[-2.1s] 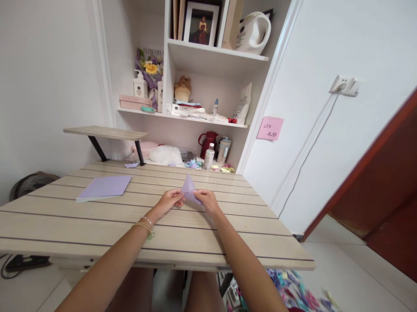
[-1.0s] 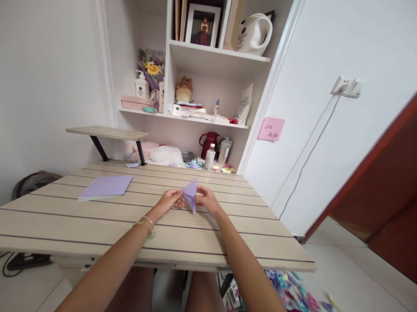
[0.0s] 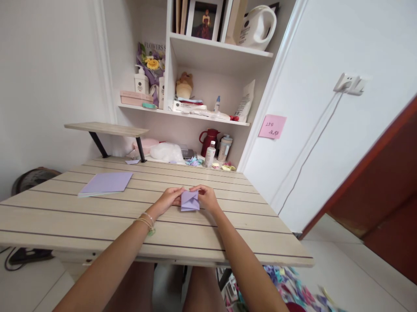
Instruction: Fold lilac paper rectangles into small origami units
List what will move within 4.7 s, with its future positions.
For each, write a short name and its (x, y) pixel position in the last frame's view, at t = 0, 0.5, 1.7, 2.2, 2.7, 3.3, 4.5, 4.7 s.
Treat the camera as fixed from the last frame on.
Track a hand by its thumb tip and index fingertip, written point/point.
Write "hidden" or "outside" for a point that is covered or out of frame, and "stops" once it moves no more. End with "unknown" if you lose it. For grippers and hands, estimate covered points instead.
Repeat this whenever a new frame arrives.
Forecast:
folded lilac origami paper: (190, 200) (189, 198) (188, 201) (186, 193) (190, 191) stops
left hand: (185, 191)/(188, 194) (186, 192)/(188, 194) (188, 192)/(187, 196) (182, 190)/(184, 186) (186, 194)/(188, 187) (187, 193)/(189, 191) (186, 192)/(187, 186) (186, 192)/(185, 183)
right hand: (196, 196)/(191, 192) (198, 194)/(192, 190) (193, 192)/(193, 198) (192, 197)/(189, 189) (196, 192)/(193, 188) (194, 193)/(192, 191) (196, 190)/(197, 189) (197, 189)/(200, 184)

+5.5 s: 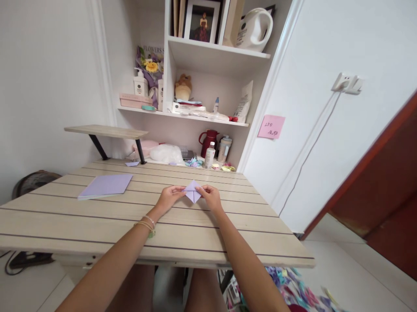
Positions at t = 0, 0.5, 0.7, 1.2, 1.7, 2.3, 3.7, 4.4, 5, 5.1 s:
folded lilac origami paper: (193, 192) (193, 193) (193, 195) (190, 198) (190, 200) (191, 199) (187, 188) (187, 186) (189, 191) (189, 191)
left hand: (186, 194)/(186, 189) (186, 192)/(187, 188) (186, 194)/(187, 188) (188, 197)/(189, 194) (190, 201)/(190, 196) (189, 201)/(189, 196) (181, 189)/(182, 189) (180, 186)/(180, 187) (185, 193)/(186, 189) (185, 192)/(185, 189)
right hand: (198, 189)/(199, 192) (199, 189)/(199, 186) (197, 190)/(198, 189) (192, 197)/(193, 190) (191, 198)/(192, 191) (199, 188)/(194, 185) (192, 195)/(194, 197) (195, 191)/(193, 189) stops

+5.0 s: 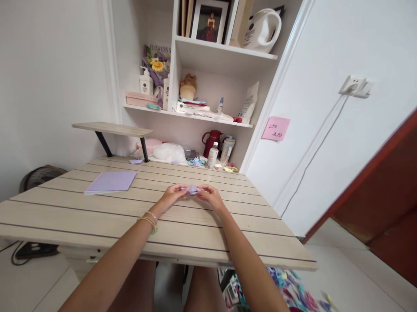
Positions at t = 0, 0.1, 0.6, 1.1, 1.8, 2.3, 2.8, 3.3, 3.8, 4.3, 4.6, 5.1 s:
folded lilac origami paper: (192, 190) (192, 190) (193, 191) (192, 191) (196, 194) (195, 199) (193, 199) (193, 198) (192, 194) (197, 191) (196, 191) (194, 197)
left hand: (189, 191)/(189, 188) (188, 191)/(189, 188) (189, 193)/(190, 188) (190, 198)/(190, 190) (190, 194)/(189, 193) (193, 199)/(193, 197) (193, 199)/(193, 197) (191, 199)/(190, 192) (188, 195)/(186, 192) (190, 198)/(189, 193) (190, 193)/(188, 189) (192, 199)/(191, 196)
right hand: (199, 191)/(198, 189) (199, 192)/(198, 189) (195, 200)/(194, 189) (198, 199)/(193, 192) (200, 190)/(201, 191) (197, 193)/(199, 191) (194, 197)/(195, 192) (199, 192)/(195, 188) (197, 197)/(194, 190) (198, 195)/(198, 192) (197, 193)/(197, 192) (193, 203)/(196, 188)

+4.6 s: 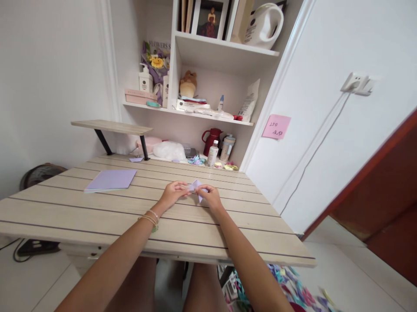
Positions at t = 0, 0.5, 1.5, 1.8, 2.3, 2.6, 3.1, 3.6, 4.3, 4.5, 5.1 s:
right hand: (197, 191)/(197, 190) (193, 200)/(196, 186) (196, 191)/(196, 195) (197, 190)/(197, 195) (197, 191)/(195, 186) (196, 193)/(195, 189) (196, 191)/(198, 184) (195, 193)/(199, 182) (196, 188)/(194, 196) (194, 190)/(192, 192) (193, 190)/(189, 191)

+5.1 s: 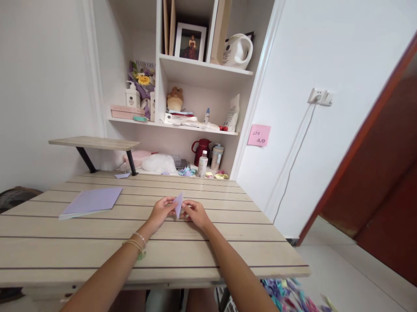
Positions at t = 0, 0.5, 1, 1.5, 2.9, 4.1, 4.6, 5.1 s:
right hand: (182, 206)/(179, 207) (183, 206)/(180, 208) (184, 206)/(181, 206) (186, 209)/(184, 204) (190, 204)/(186, 200) (188, 202)/(187, 198) (184, 204)/(185, 199) (181, 204)/(180, 201)

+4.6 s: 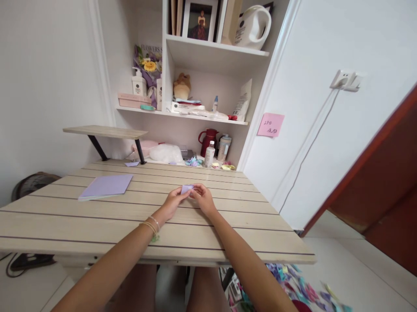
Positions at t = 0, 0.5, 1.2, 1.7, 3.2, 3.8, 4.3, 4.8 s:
left hand: (190, 193)/(192, 189) (187, 190)/(189, 190) (186, 189)/(188, 189) (186, 189)/(189, 190) (183, 188)/(187, 188) (188, 192)/(189, 192) (188, 192)/(190, 192) (186, 188)/(190, 188)

